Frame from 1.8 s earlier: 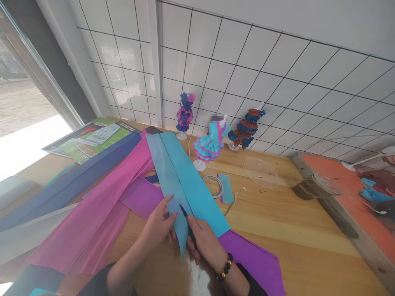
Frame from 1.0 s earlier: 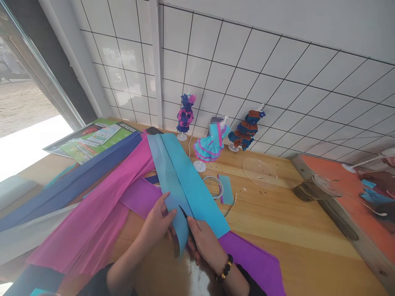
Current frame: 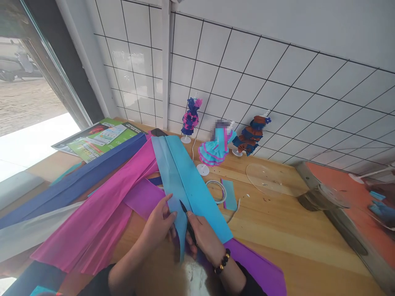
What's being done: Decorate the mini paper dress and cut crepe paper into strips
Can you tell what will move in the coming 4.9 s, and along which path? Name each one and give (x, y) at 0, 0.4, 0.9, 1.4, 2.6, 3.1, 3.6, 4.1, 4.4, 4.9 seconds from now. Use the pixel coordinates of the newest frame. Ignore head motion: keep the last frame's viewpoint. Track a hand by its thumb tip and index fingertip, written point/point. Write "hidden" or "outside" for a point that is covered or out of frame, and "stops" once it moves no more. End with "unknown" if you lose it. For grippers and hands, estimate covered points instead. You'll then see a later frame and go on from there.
black and yellow thread snips: (188, 218) (187, 217) (187, 216) (187, 216) (186, 216) (185, 212) (184, 209) (187, 215) stops
left hand: (178, 210)/(172, 194) (179, 211)/(172, 195) (178, 211)/(172, 194) (178, 211)/(172, 195) (173, 194)/(171, 181) stops
right hand: (186, 210)/(186, 240) (187, 209)/(187, 238) (185, 208)/(186, 238) (186, 209)/(188, 238) (186, 209)/(188, 232) (184, 205)/(184, 225) (183, 201)/(182, 224) (185, 204)/(186, 227) (188, 205)/(189, 228) (188, 207)/(188, 227)

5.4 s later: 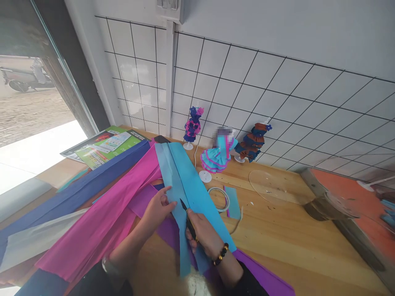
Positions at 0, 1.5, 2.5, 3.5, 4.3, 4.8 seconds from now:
black and yellow thread snips: (188, 216) (187, 217) (185, 210) stops
right hand: (186, 207)/(186, 229) (186, 209)/(187, 227) (184, 203)/(184, 222) (182, 199)/(182, 224) (182, 201)/(182, 220) (181, 201)/(182, 219)

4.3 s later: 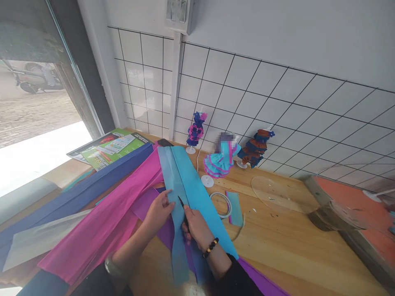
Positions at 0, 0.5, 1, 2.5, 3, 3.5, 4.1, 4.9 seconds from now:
light blue crepe paper sheet: (190, 197) (190, 198) (190, 201) (198, 211) stops
black and yellow thread snips: (185, 212) (185, 213) (208, 213) (206, 237) (199, 235) (196, 227) stops
left hand: (177, 201)/(173, 190) (177, 201)/(173, 190) (176, 202)/(173, 190) (185, 212)/(184, 204) stops
right hand: (184, 205)/(184, 224) (184, 205)/(184, 224) (207, 211)/(207, 228) (210, 234)/(210, 252) (201, 228)/(199, 248) (195, 219)/(192, 237) stops

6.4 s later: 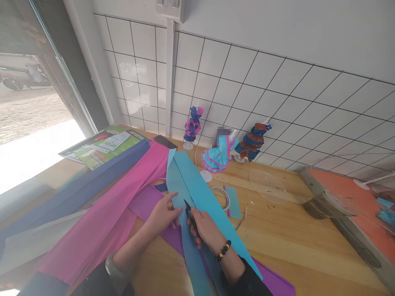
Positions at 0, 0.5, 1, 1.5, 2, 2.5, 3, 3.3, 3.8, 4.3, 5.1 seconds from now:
left hand: (184, 207)/(178, 192) (184, 207)/(178, 193) (183, 208)/(178, 193) (183, 208)/(178, 193) (183, 207)/(178, 192) (178, 199)/(174, 188) stops
right hand: (192, 207)/(188, 224) (190, 207)/(188, 223) (190, 207)/(188, 222) (191, 208)/(188, 222) (191, 207)/(187, 221) (191, 210)/(188, 227) (187, 201)/(184, 216) (187, 201)/(183, 215) (187, 200)/(183, 215) (188, 203)/(185, 219) (187, 201)/(183, 216)

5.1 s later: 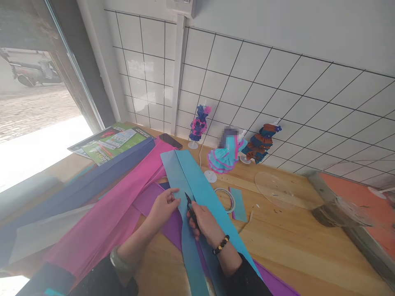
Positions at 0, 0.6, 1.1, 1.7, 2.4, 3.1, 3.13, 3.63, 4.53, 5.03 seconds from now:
light blue crepe paper sheet: (197, 201) (197, 201) (197, 201) (197, 200) (198, 201) (194, 204) (194, 204) (192, 203) (197, 206) (204, 209)
black and yellow thread snips: (191, 210) (191, 209) (190, 208) (190, 209) (202, 207) (194, 194) (194, 194) (192, 192) (228, 213) (233, 214)
left hand: (181, 198)/(180, 190) (181, 198)/(180, 190) (181, 198)/(180, 190) (181, 198)/(179, 190) (181, 198)/(170, 183) (181, 197)/(169, 184) (181, 197)/(168, 184) (181, 198)/(169, 184) (183, 197)/(174, 184) (187, 202)/(181, 188)
right hand: (191, 201)/(187, 215) (192, 201)/(189, 215) (191, 201)/(189, 215) (192, 201)/(189, 215) (205, 201)/(204, 218) (195, 187)/(200, 200) (195, 186)/(200, 200) (191, 184)/(198, 198) (226, 219)/(227, 220) (237, 220)/(231, 218)

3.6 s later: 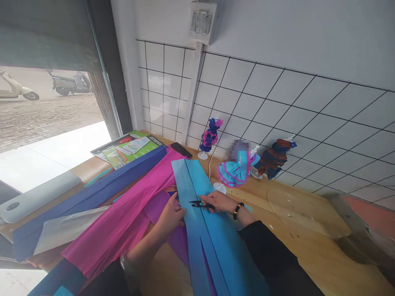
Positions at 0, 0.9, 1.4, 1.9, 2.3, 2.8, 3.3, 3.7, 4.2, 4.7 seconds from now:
light blue crepe paper sheet: (201, 215) (206, 219) (213, 223) (228, 227) (231, 233) (239, 239) (238, 237) (234, 237) (230, 239) (223, 249)
black and yellow thread snips: (201, 204) (239, 230) (244, 232) (284, 243) (264, 289) outside outside outside outside outside
left hand: (190, 208)/(178, 193) (192, 208)/(184, 193) (197, 213)/(191, 198) (215, 235)/(211, 241) (208, 269)/(205, 263) outside/(246, 279) (190, 189)/(184, 184) (187, 171)/(181, 172) (182, 174)/(176, 160) (166, 200)/(160, 186)
right hand: (201, 195)/(207, 210) (237, 236)/(236, 238) (249, 239)/(242, 236) (285, 249)/(275, 243) (260, 293)/outside outside outside outside outside outside

